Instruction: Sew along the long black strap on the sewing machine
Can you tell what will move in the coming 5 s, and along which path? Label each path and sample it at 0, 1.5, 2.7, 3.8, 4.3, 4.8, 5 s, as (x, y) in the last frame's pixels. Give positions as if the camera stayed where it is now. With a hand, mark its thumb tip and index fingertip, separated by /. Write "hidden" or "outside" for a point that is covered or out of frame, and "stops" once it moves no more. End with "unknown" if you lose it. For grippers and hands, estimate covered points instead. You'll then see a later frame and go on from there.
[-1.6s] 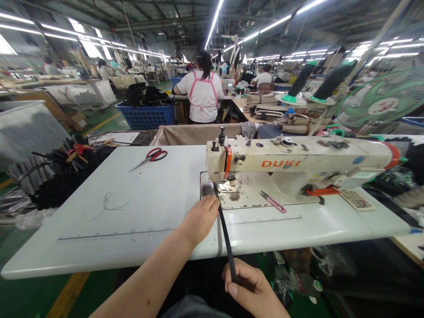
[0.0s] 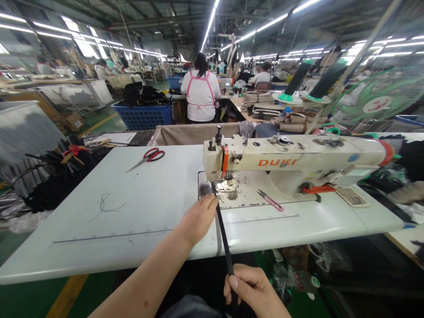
right hand: (227, 274)/(224, 298) (229, 297)/outside (226, 285)/(228, 295) (226, 276)/(224, 301) (227, 259)/(223, 282) (227, 264)/(224, 286) (224, 276)/(225, 288)

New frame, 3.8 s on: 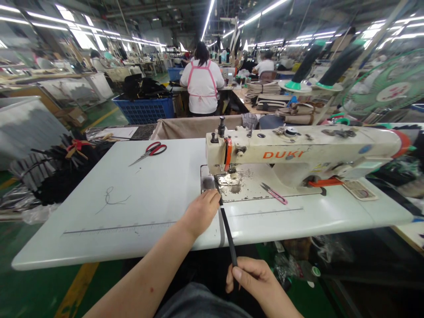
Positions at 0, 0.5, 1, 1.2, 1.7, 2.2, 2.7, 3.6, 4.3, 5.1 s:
right hand: (230, 267)/(228, 289) (230, 251)/(227, 272) (230, 255)/(228, 275) (228, 266)/(229, 278) (230, 259)/(227, 278) (231, 269)/(229, 293) (231, 264)/(228, 290) (225, 262)/(224, 270) (228, 268)/(223, 293) (230, 266)/(229, 289)

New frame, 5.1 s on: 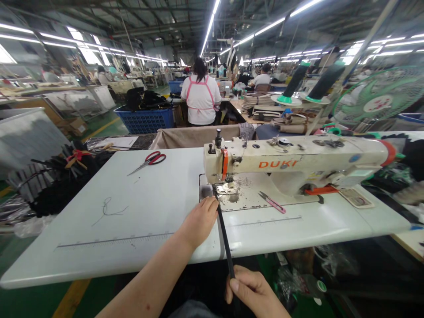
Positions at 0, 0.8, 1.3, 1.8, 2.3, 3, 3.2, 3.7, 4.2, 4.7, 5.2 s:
right hand: (229, 280)/(228, 306) (225, 260)/(222, 269) (229, 276)/(225, 302) (231, 259)/(227, 282) (229, 267)/(227, 291) (227, 272)/(224, 291) (228, 275)/(224, 298) (228, 270)/(224, 292) (228, 266)/(224, 288) (224, 276)/(222, 282) (227, 275)/(224, 297)

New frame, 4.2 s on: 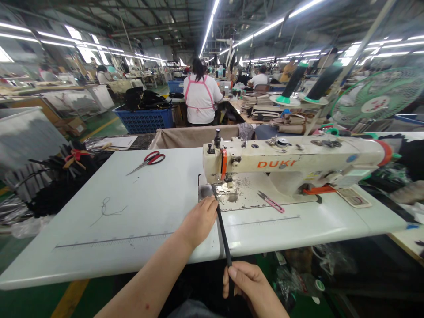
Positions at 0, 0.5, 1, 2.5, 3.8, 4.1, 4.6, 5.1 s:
right hand: (227, 265)/(223, 287) (223, 275)/(221, 281) (226, 274)/(223, 296) (224, 286)/(226, 297) (226, 272)/(223, 296) (228, 269)/(224, 294) (225, 284)/(226, 299) (226, 268)/(223, 285)

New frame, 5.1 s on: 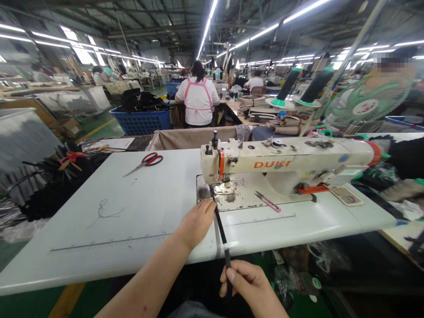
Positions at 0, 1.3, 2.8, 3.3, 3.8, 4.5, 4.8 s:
right hand: (224, 266)/(221, 284) (227, 258)/(220, 273) (224, 272)/(221, 295) (226, 263)/(221, 285) (222, 281)/(226, 288) (225, 271)/(223, 292) (226, 273)/(224, 296)

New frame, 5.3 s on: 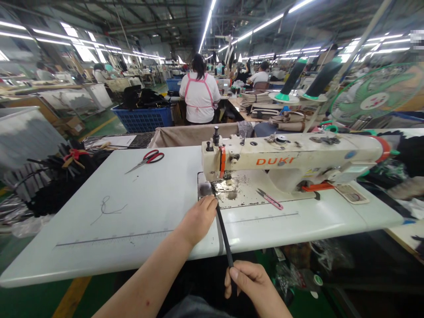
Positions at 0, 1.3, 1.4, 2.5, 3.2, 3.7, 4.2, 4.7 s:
right hand: (227, 266)/(225, 289) (224, 269)/(222, 290) (225, 270)/(222, 291) (226, 264)/(223, 286) (223, 266)/(220, 280) (226, 268)/(222, 289) (228, 261)/(223, 283) (225, 275)/(225, 296)

